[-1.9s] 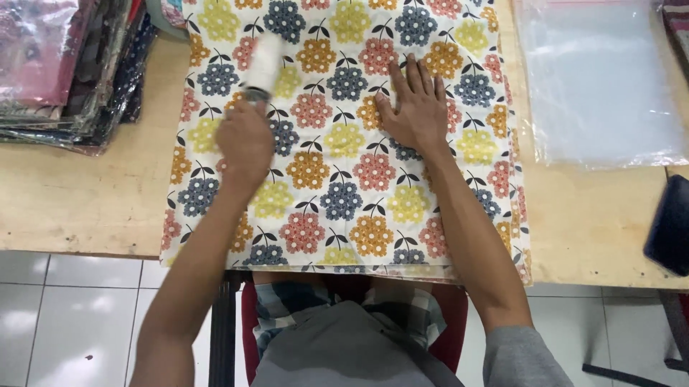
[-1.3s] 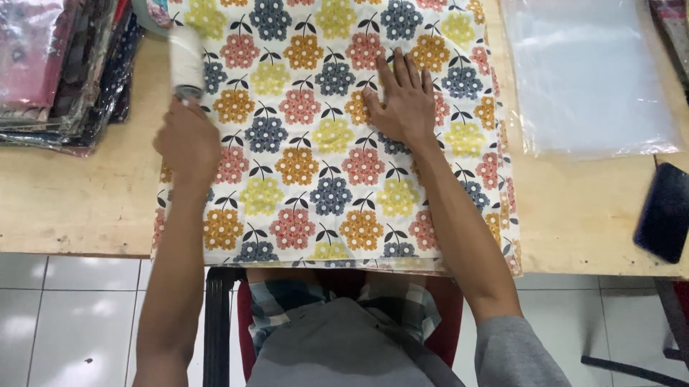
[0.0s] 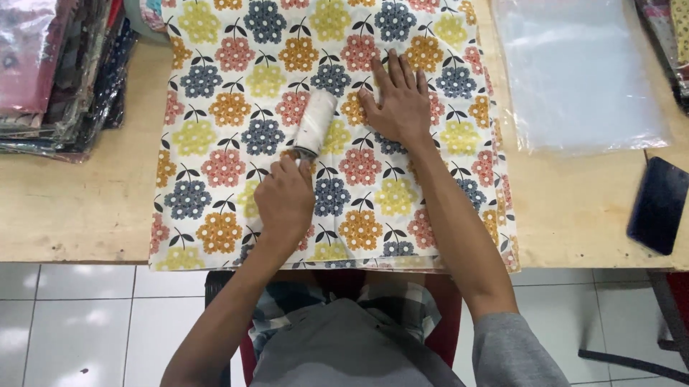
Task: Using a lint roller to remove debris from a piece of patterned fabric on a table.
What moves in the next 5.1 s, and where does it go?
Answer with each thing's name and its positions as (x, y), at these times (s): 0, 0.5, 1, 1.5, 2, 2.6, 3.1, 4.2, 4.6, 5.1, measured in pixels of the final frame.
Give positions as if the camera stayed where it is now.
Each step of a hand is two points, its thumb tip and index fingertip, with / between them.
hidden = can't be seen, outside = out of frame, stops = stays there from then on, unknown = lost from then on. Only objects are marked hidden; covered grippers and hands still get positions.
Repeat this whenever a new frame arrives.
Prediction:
white lint roller with grey handle: (312, 132) (178, 120) (203, 133) (260, 161) (124, 173) (289, 205) (153, 215) (192, 233) (136, 246) (276, 236)
left hand: (305, 162)/(293, 173) (178, 150)/(174, 166) (206, 171)/(215, 195) (256, 193)/(249, 210) (129, 205)/(129, 223) (281, 240)/(272, 260) (156, 248)/(154, 270) (197, 271)/(201, 292) (144, 284)/(150, 304) (273, 271)/(271, 288)

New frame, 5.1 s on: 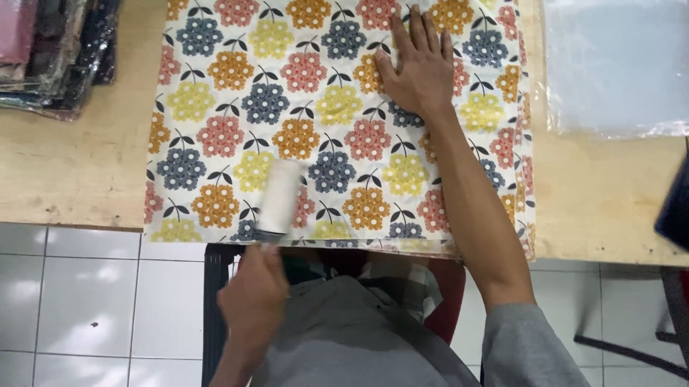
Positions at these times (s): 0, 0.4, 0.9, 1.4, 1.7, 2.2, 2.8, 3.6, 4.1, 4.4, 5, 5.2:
white lint roller with grey handle: (277, 210) (112, 226) (314, 93) (179, 65) (141, 5) outside outside outside (305, 22) (231, 10) (172, 13) (296, 64)
left hand: (272, 246)/(270, 263) (121, 261)/(130, 281) (305, 129)/(299, 152) (181, 95)/(173, 117) (157, 65)/(152, 60) outside outside outside/(172, 1) (292, 46)/(280, 75) (228, 40)/(221, 68) (175, 53)/(180, 71) (287, 97)/(277, 120)

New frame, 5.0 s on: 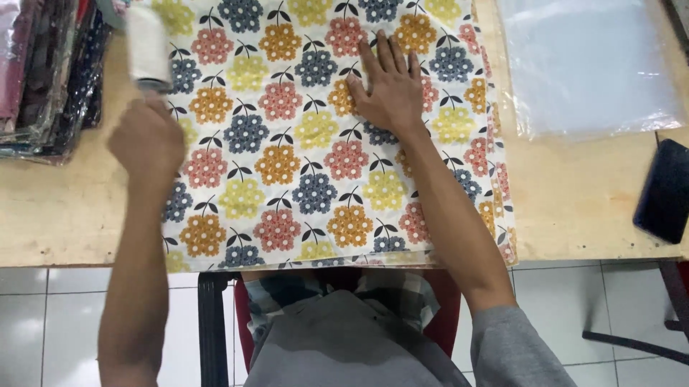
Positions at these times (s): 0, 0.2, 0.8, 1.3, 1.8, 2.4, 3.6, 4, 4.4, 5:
white lint roller with grey handle: (149, 59) (269, 96) (129, 92) (306, 66) (142, 66) (314, 76) (287, 121) (121, 119) (204, 141) (141, 177)
left hand: (153, 95)/(160, 111) (263, 127)/(256, 148) (131, 118)/(134, 138) (301, 94)/(289, 115) (147, 93)/(145, 112) (311, 105)/(296, 120) (281, 150)/(274, 170) (127, 147)/(128, 170) (210, 184)/(218, 205) (148, 212)/(145, 236)

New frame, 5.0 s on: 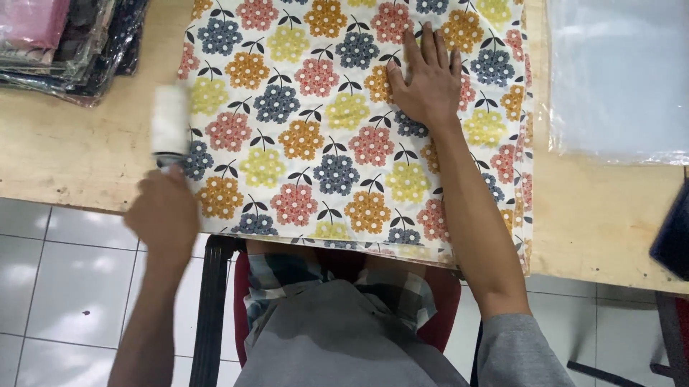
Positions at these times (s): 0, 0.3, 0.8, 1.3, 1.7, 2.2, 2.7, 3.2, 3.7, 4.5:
white lint roller with grey handle: (170, 132) (185, 154) (233, 191) (86, 194) (309, 89) (564, 110) (620, 136) (593, 118) (616, 130) (637, 160)
floral patterned fabric: (349, 114) (349, 114) (349, 114) (349, 114) (349, 114) (349, 114) (352, 104) (353, 107) (352, 104) (405, 99)
left hand: (172, 168)/(164, 191) (183, 196)/(188, 217) (231, 227)/(229, 249) (86, 237)/(121, 248) (299, 145)/(316, 151) (459, 183)/(453, 175) (208, 40)/(174, 16) (205, 44)/(195, 54) (191, 125)/(192, 134) (371, 164)/(382, 153)
right hand: (389, 62)/(409, 28) (389, 62)/(409, 28) (389, 62)/(409, 28) (399, 53)/(417, 22) (385, 79)/(344, 103) (543, 142)/(529, 146) (597, 160)/(623, 168) (541, 150)/(582, 136) (600, 165)/(641, 143) (330, 110)/(350, 117)

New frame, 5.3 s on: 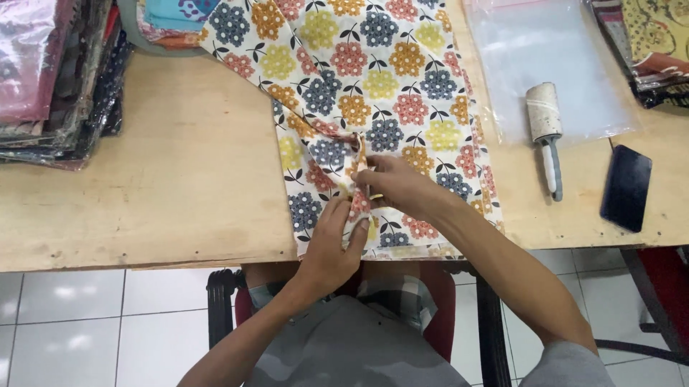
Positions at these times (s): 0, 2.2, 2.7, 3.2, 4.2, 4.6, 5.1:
floral patterned fabric: (375, 120) (360, 72) (344, 73) (312, 75) (316, 154) (316, 154) (311, 155)
left hand: (365, 216)/(364, 224) outside/(55, 52) unknown

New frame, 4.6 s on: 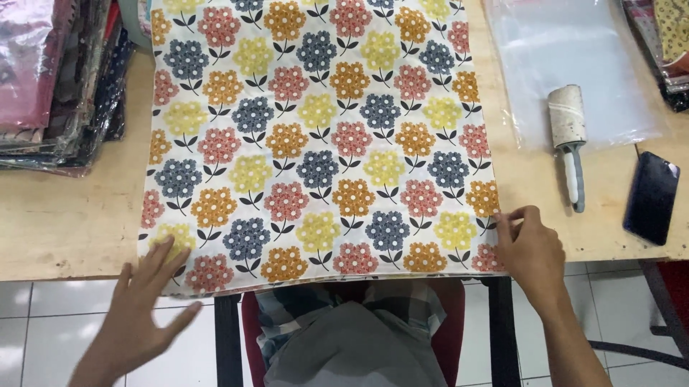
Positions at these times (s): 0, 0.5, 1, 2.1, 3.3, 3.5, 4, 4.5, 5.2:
white lint roller with grey handle: (568, 131) (568, 131) (568, 131) (575, 136) (427, 231) (459, 229) (447, 229) (401, 234) (422, 212)
left hand: (191, 304)/(188, 249) (281, 111)/(265, 74) (229, 95)/(204, 63) (357, 240)/(348, 187) (354, 254)/(341, 191) (354, 254)/(341, 191) (358, 259)/(341, 192) (357, 265)/(336, 190) (321, 221)/(309, 175)
right hand: (499, 214)/(512, 219) (407, 107)/(423, 76) (416, 99)/(430, 70) (567, 165)/(569, 172) (429, 273)/(435, 281) (460, 266)/(465, 276) (440, 272)/(444, 274) (409, 278)/(417, 276) (423, 257)/(425, 264)

